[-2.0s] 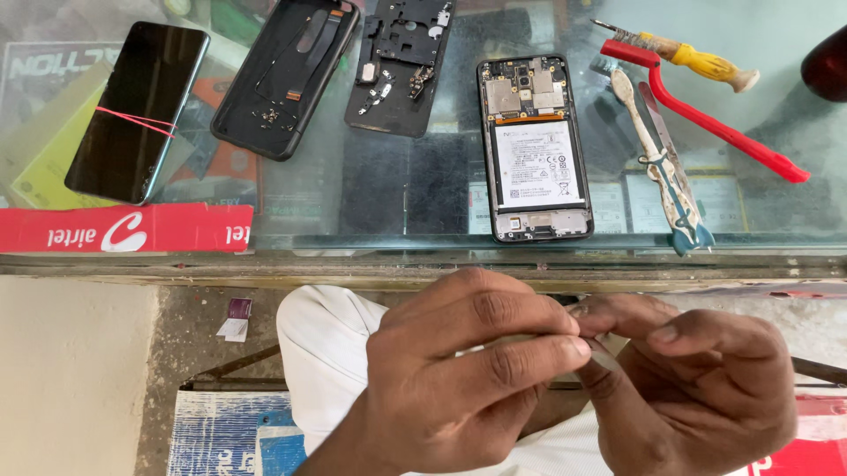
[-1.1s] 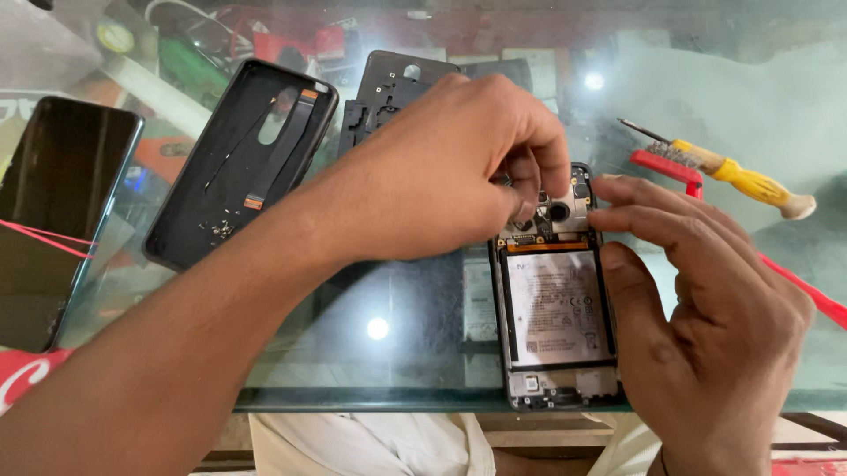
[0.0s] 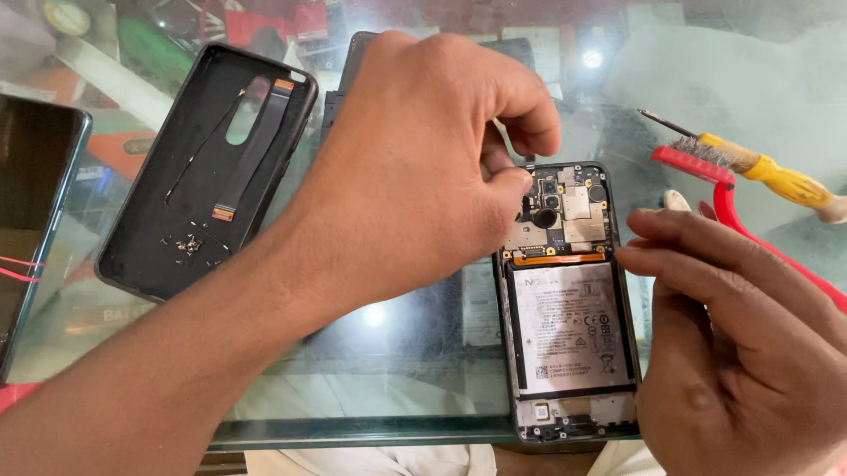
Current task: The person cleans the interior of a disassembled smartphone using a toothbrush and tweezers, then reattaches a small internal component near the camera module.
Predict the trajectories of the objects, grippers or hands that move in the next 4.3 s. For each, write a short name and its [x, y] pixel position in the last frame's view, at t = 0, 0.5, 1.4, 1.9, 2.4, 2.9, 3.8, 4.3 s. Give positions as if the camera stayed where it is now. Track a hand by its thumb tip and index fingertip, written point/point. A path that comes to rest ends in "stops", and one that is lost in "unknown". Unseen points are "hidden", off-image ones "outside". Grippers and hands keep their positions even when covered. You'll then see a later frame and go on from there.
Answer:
round fingerprint sensor with flex cable: [535, 216] [540, 224] [536, 214] [529, 218] [527, 219] [521, 223] [516, 237] [517, 238]
left hand: [497, 161]/[531, 152] [505, 184]/[531, 165] [506, 160]/[526, 151] [490, 178]/[506, 163] [488, 166]/[510, 155] [468, 189]/[501, 155] [471, 182]/[503, 167] [471, 175]/[509, 170]
right hand: [676, 277]/[640, 254] [660, 282]/[636, 226] [615, 272]/[596, 213] [585, 284]/[558, 224] [579, 284]/[556, 224] [579, 280]/[553, 229] [581, 284]/[556, 238] [580, 282]/[553, 243]

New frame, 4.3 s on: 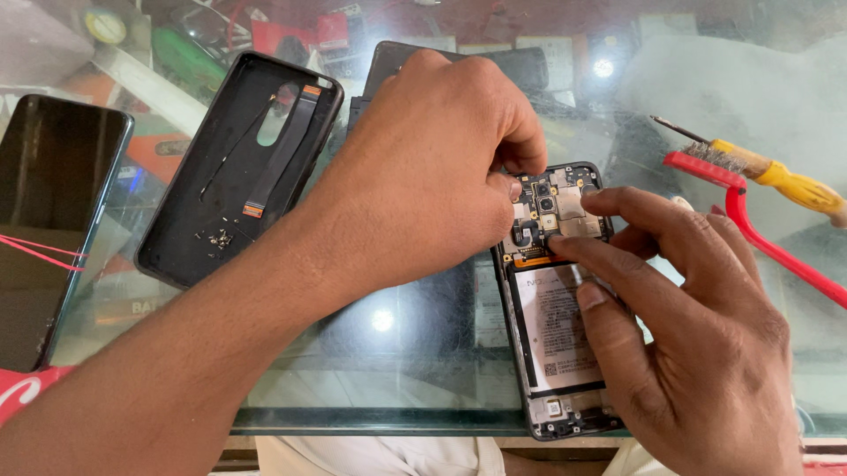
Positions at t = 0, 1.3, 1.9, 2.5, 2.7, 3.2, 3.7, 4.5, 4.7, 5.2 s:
round fingerprint sensor with flex cable: [533, 237] [546, 239] [539, 232] [550, 234] [541, 237] [557, 233] [547, 234] [531, 238] [527, 242] [538, 239]
left hand: [490, 176]/[526, 172] [520, 225]/[523, 218] [508, 225]/[527, 216] [524, 224]/[520, 227] [505, 197]/[520, 189] [530, 228]/[536, 232] [517, 192]/[535, 171] [474, 203]/[509, 176] [486, 202]/[506, 179] [501, 236]/[509, 192]
right hand: [594, 280]/[568, 242] [653, 294]/[612, 244] [651, 295]/[610, 245] [650, 298]/[605, 246] [644, 296]/[607, 244] [642, 297]/[609, 243] [638, 296]/[605, 235] [605, 294]/[568, 237] [606, 296]/[563, 240] [622, 295]/[581, 239]

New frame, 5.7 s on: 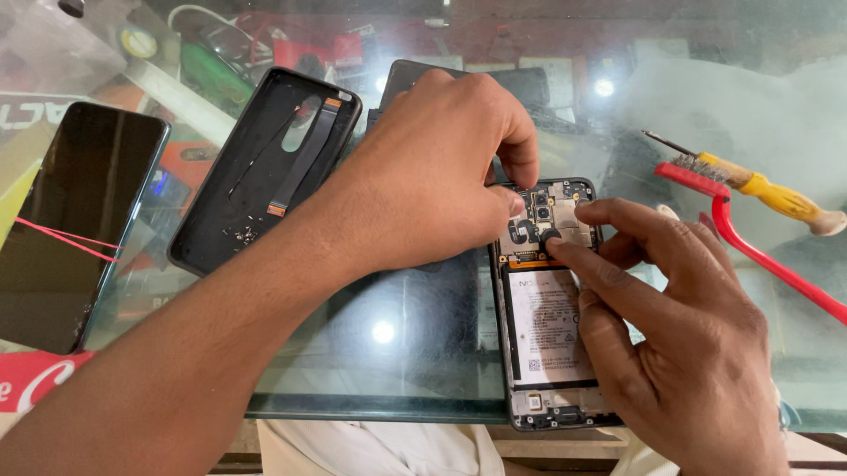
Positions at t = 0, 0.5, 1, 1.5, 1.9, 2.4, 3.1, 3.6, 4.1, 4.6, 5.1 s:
left hand: [507, 205]/[512, 188] [513, 178]/[522, 175] [510, 175]/[521, 174] [512, 170]/[523, 170] [522, 181]/[522, 173] [518, 183]/[518, 174] [518, 187]/[521, 177] [520, 189]/[520, 177] [505, 181]/[530, 172] [508, 240]/[534, 185] [511, 251]/[517, 217]
right hand: [599, 294]/[561, 242] [592, 299]/[561, 247] [592, 303]/[565, 239] [588, 306]/[552, 257] [588, 304]/[555, 257] [589, 305]/[556, 260] [585, 303]/[557, 258] [590, 306]/[559, 258] [617, 297]/[590, 245] [617, 298]/[590, 249] [614, 303]/[580, 257]

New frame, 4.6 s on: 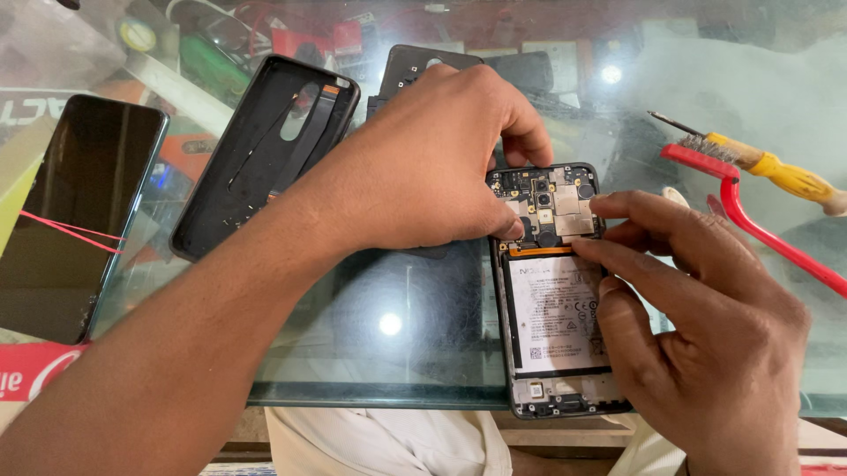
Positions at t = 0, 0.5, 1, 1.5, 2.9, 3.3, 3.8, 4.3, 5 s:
left hand: [510, 226]/[536, 169] [513, 237]/[519, 202] [522, 243]/[512, 215] [518, 222]/[521, 215] [500, 226]/[523, 183] [492, 222]/[516, 192] [515, 220]/[522, 192] [506, 220]/[513, 201] [511, 220]/[521, 199]
right hand: [622, 283]/[594, 233] [618, 288]/[584, 241] [610, 286]/[579, 245] [615, 284]/[584, 248] [617, 285]/[593, 231] [591, 296]/[561, 246] [592, 294]/[562, 245] [595, 286]/[564, 240] [608, 275]/[585, 214]

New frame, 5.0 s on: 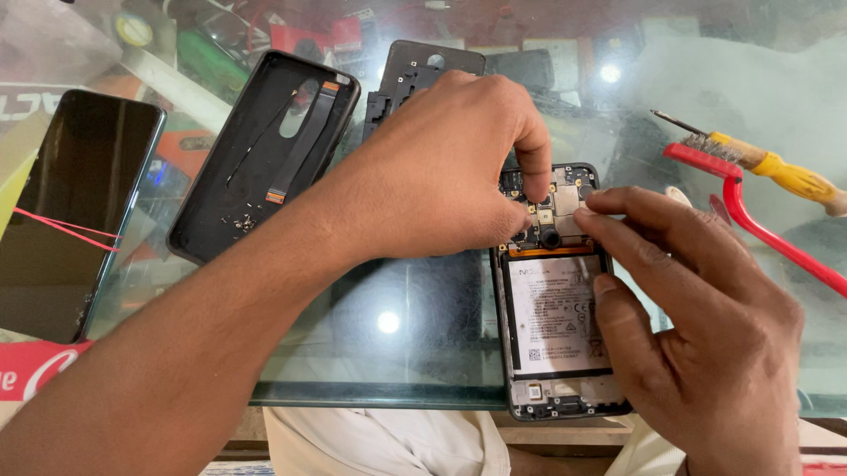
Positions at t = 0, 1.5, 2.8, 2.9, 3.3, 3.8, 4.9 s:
left hand: [513, 219]/[523, 197] [531, 232]/[523, 193] [537, 229]/[522, 187] [541, 228]/[529, 186] [527, 227]/[523, 189] [530, 229]/[522, 190] [518, 229]/[528, 195]
right hand: [611, 274]/[589, 213] [625, 280]/[605, 216] [619, 279]/[601, 216] [613, 281]/[590, 218] [598, 285]/[568, 231] [595, 285]/[568, 237] [597, 283]/[570, 240]

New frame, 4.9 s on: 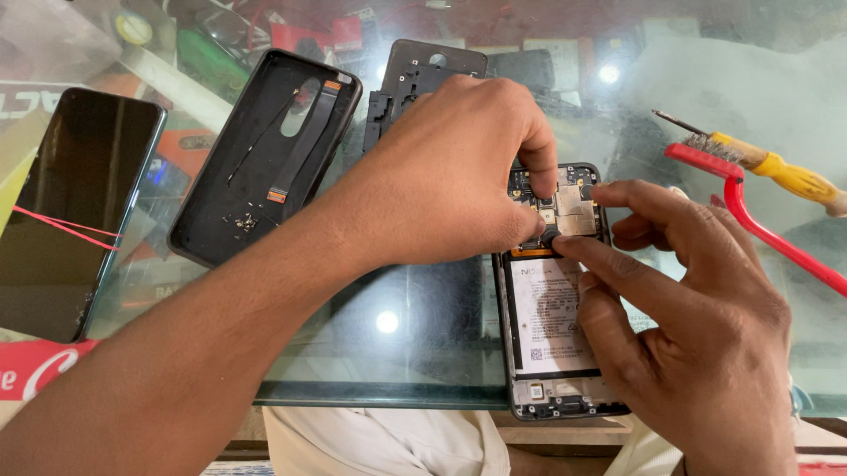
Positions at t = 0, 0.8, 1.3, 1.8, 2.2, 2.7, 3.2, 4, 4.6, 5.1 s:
metal tweezers: hidden hidden hidden [743, 271] [743, 271] [735, 288] [730, 285] [761, 324] [700, 330] [654, 335]
white and teal toothbrush: [728, 297] [728, 297] [728, 297] [728, 297] [728, 297] [721, 282] [713, 261] stops
left hand: [520, 228]/[529, 195] [524, 235]/[526, 197] [528, 230]/[532, 193] [518, 224]/[529, 191] [528, 223]/[530, 183] [527, 224]/[528, 185] [523, 223]/[526, 187] [530, 224]/[529, 188] [529, 228]/[532, 184] [534, 250]/[544, 184]
right hand: [598, 283]/[572, 239] [584, 292]/[553, 236] [579, 289]/[551, 240] [705, 306]/[733, 262] [764, 359]/[810, 331] [729, 318]/[766, 297] [755, 417]/[787, 406] [783, 419]/[806, 380] unknown

